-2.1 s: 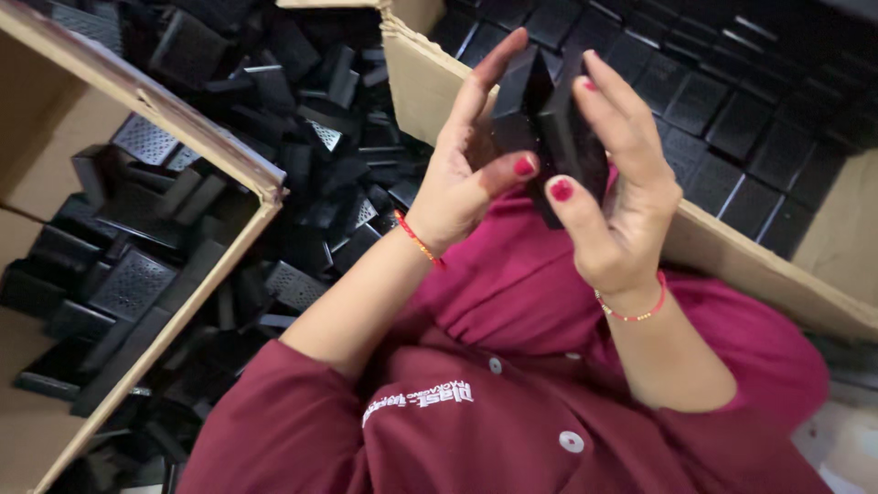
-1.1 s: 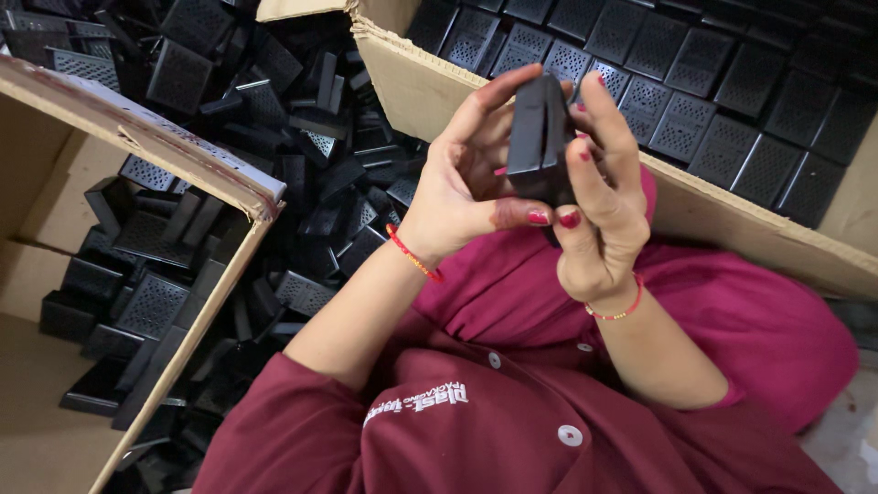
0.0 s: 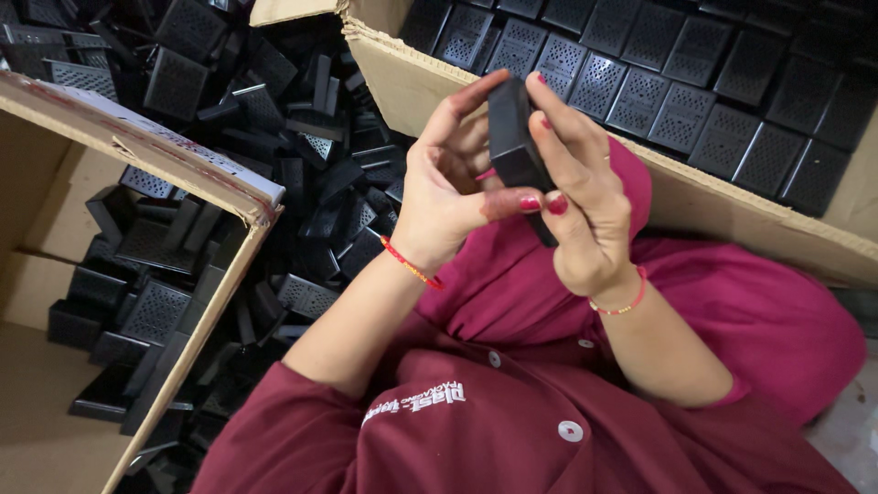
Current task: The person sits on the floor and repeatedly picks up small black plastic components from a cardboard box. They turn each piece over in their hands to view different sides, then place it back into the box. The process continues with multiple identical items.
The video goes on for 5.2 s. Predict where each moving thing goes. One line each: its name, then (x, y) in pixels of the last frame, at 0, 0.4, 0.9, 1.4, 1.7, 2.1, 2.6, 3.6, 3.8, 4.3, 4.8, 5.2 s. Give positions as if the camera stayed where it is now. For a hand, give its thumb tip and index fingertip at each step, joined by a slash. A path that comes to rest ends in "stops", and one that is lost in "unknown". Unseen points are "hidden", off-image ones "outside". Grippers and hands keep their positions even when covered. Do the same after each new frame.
black perforated plastic case: (521, 144) (499, 143) (483, 181) (11, 220) (133, 214) (161, 297) stops
black perforated plastic case lid: hidden hidden hidden hidden hidden hidden (486, 169) (568, 142) (591, 143) (583, 150) (541, 171) (520, 170)
black perforated plastic case half: hidden hidden hidden hidden hidden hidden hidden (409, 119) (510, 138) (536, 174) (480, 155) (484, 162)
left hand: (534, 205)/(501, 81) (487, 149)/(457, 60) (450, 205)/(429, 130) (43, 217)/(4, 209) (168, 220)/(131, 194) (371, 179)/(370, 172) (467, 200)/(450, 184) (374, 158)/(366, 139) (438, 134)/(448, 126) (561, 241)/(488, 106) (513, 228)/(477, 86) (507, 244)/(490, 105)
right hand: (548, 196)/(533, 118) (520, 187)/(549, 149) (497, 216)/(518, 170) (495, 209)/(490, 157) (482, 219)/(477, 183) (472, 244)/(471, 207) (477, 243)/(518, 137) (569, 183)/(597, 78) (599, 174)/(616, 85) (601, 220)/(600, 122) (524, 226)/(546, 147) (521, 239)/(527, 163)

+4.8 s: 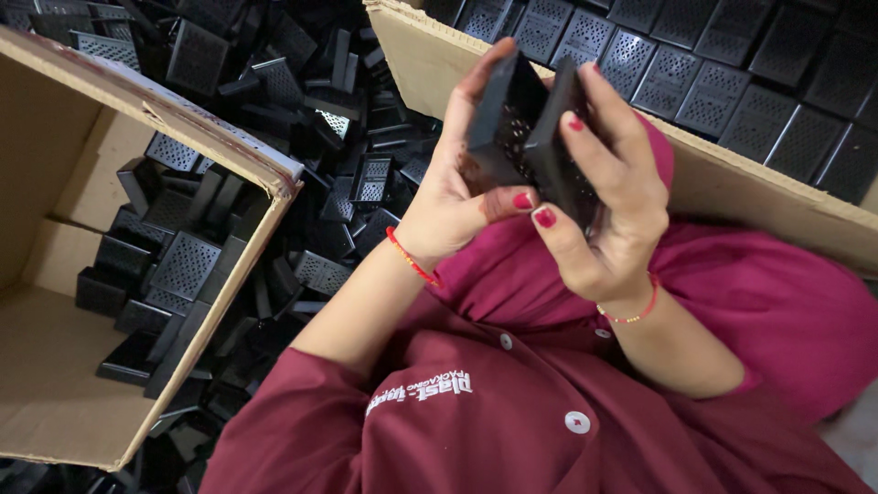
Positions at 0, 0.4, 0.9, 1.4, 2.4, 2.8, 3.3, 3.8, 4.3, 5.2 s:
black perforated plastic case lid: (565, 144) (543, 142) (537, 133) (535, 134) (515, 145) (479, 156) (472, 147) hidden hidden hidden
black perforated plastic case half: (501, 126) (505, 134) (505, 127) (507, 130) (503, 146) (476, 159) (470, 148) hidden hidden hidden
left hand: (533, 204)/(500, 53) (526, 221)/(513, 74) (527, 217)/(510, 65) (525, 211)/(513, 64) (501, 169)/(490, 58) (460, 182)/(436, 95) (399, 172)/(373, 128) (121, 210)/(114, 199) (389, 166)/(373, 153) (473, 195)/(474, 182)
right hand: (544, 203)/(572, 118) (541, 216)/(550, 135) (554, 213)/(542, 131) (550, 205)/(537, 138) (505, 245)/(535, 116) (523, 191)/(533, 151) (530, 176)/(564, 109) (507, 175)/(528, 112) (492, 198)/(492, 159) (535, 211)/(605, 101)

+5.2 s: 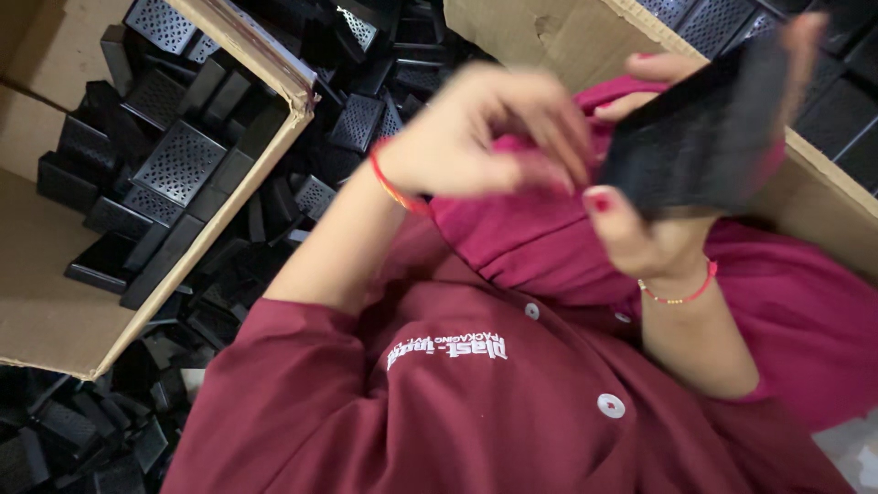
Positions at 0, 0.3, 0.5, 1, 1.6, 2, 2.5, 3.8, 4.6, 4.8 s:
black perforated plastic case half: (697, 130) (760, 140) (760, 146) (763, 152) (740, 118) (620, 95) (634, 89) (637, 79) (587, 146) (563, 96)
black perforated plastic case lid: hidden hidden hidden hidden (399, 55) (548, 43) (590, 92) (617, 77) (584, 146) (559, 99)
left hand: (531, 149)/(538, 134) (430, 144)/(420, 102) (418, 173)/(412, 122) (403, 116)/(408, 92) (407, 45)/(398, 35) (523, 28)/outside (561, 86)/outside (626, 166)/(610, 7) outside/(533, 53) outside/(501, 31)
right hand: (604, 182)/(719, 66) (692, 209)/(742, 69) (673, 219)/(722, 84) (675, 231)/(719, 87) (667, 224)/(841, 31) (551, 148)/(668, 53) (604, 145)/(706, 38) (652, 161)/(677, 54) (566, 179)/(587, 107) (580, 150)/(614, 83)

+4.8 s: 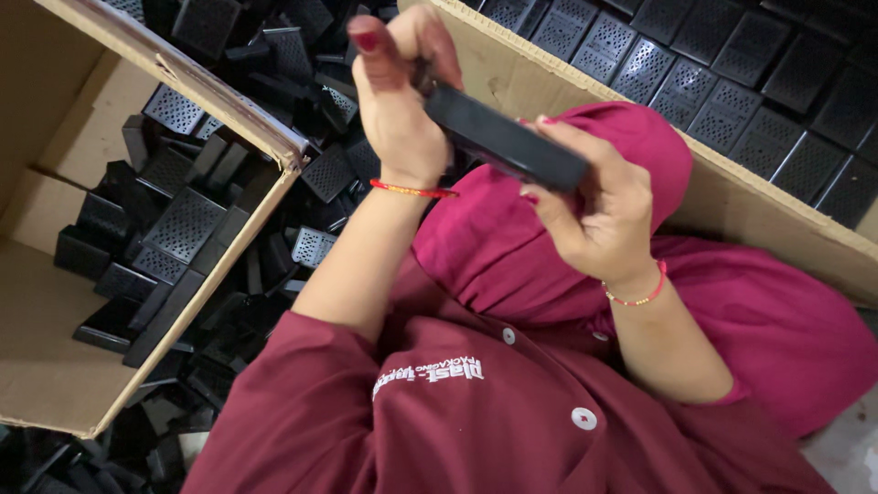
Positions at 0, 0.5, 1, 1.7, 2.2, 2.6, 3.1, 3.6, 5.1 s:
black perforated plastic case half: (505, 137) (560, 159) hidden hidden hidden hidden hidden hidden hidden
black perforated plastic case lid: (502, 140) (560, 168) hidden hidden hidden hidden hidden hidden hidden
black perforated plastic case half: hidden hidden hidden hidden hidden hidden (501, 128) (545, 132) (577, 172)
black perforated plastic case lid: hidden hidden hidden hidden hidden hidden (461, 103) (608, 166) (594, 192)
black perforated plastic case half: hidden hidden hidden hidden hidden hidden (455, 109) (531, 162) (519, 159)
left hand: (368, 53)/(450, 92) (532, 166)/(508, 113) unknown
right hand: (530, 182)/(546, 123) (602, 185)/(613, 129) (529, 167)/(579, 109) (516, 208)/(554, 154) (498, 237)/(528, 193) (496, 243)/(525, 200) (503, 246)/(600, 112) (593, 210)/(647, 61) (538, 216)/(584, 107)

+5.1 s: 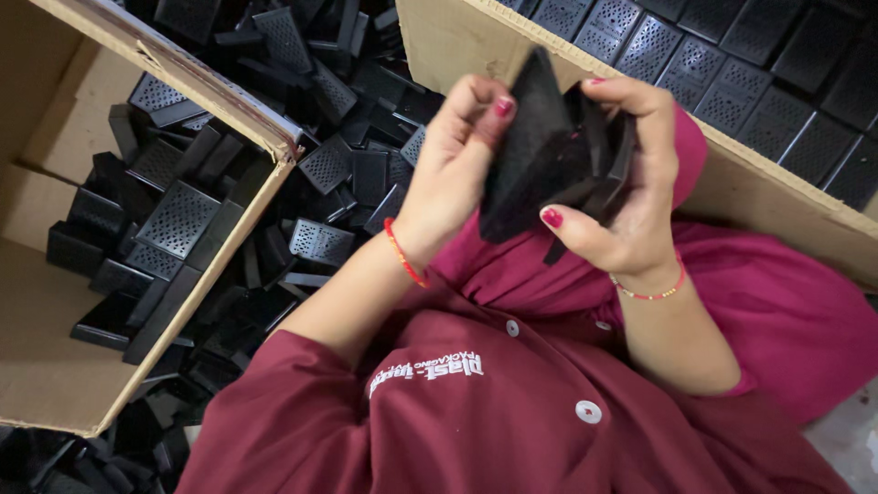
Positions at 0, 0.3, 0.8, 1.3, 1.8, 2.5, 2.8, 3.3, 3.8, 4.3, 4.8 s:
black perforated plastic case half: (593, 158) (588, 174) (562, 116) (534, 164) (511, 105) (539, 117) (537, 112) (536, 117) (524, 146) (500, 115) (424, 122)
black perforated plastic case lid: (610, 178) (608, 239) (681, 163) (621, 133) (578, 138) (584, 131) (570, 120) (560, 120) (528, 143) (500, 127) (427, 124)
black perforated plastic case half: (528, 144) (391, 106) hidden hidden hidden hidden hidden hidden hidden hidden hidden
left hand: (496, 104)/(502, 107) (389, 97)/(372, 84) (508, 146)/(533, 88) (538, 210)/(551, 107) (533, 180)/(517, 30) (559, 203)/(549, 63) (556, 200)/(545, 59) (547, 202)/(537, 62) (500, 155)/(487, 76) (454, 140)/(453, 78) (377, 158)/(329, 109)
right hand: (550, 205)/(601, 87) (606, 220)/(624, 85) (613, 160)/(740, 41) (587, 176)/(617, 124) (596, 208)/(611, 117) (572, 201)/(602, 115) (569, 192)/(576, 126) (567, 202)/(565, 129) (524, 181)/(563, 127) (543, 163)/(558, 127) (532, 185)/(550, 127)

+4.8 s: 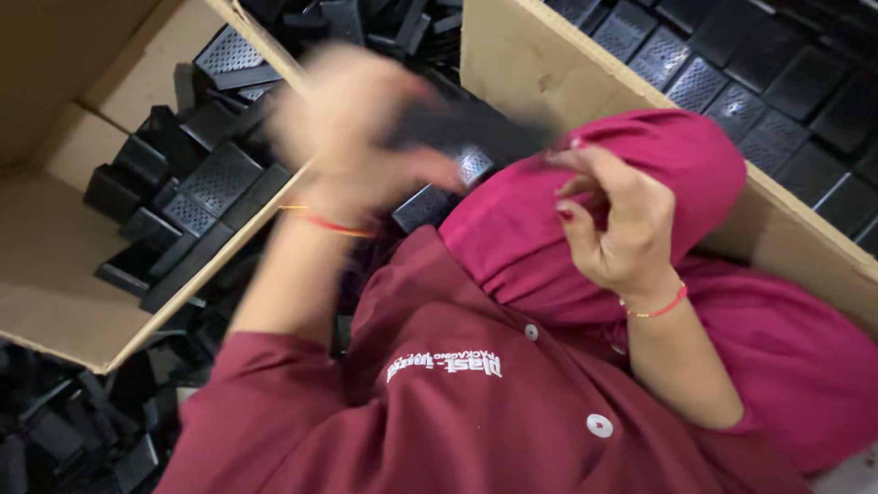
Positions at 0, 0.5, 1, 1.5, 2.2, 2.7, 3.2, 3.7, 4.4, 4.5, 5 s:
black perforated plastic case half: (466, 130) (181, 90) hidden hidden hidden hidden hidden hidden hidden hidden hidden
black perforated plastic case lid: (469, 133) (181, 90) hidden hidden hidden hidden hidden hidden hidden hidden hidden
black perforated plastic case half: hidden (470, 158) (473, 159) (456, 108) (730, 185) (802, 292) (653, 223) (659, 169) (661, 113) (663, 114) (670, 108)
black perforated plastic case lid: hidden hidden hidden hidden hidden hidden (465, 65) (517, 86) (615, 118) (617, 119) (609, 104)
left hand: (416, 157)/(378, 103) (174, 112)/(151, 96) (459, 168)/(473, 141) (460, 139)/(463, 75) (450, 106)/(445, 101) (459, 149)/(450, 112) (483, 111)/outside (488, 80)/outside (631, 167)/(616, 35) (632, 171)/(618, 35) (627, 156)/(610, 30)
right hand: (562, 208)/(588, 155) (540, 202)/(551, 175) (542, 205)/(551, 180) (519, 209)/(554, 152) (825, 202)/(788, 171) (817, 194)/(783, 177) (606, 264)/(666, 156) (632, 226)/(673, 140) (678, 199)/(695, 104) (679, 198)/(691, 102) (706, 191)/(699, 98)

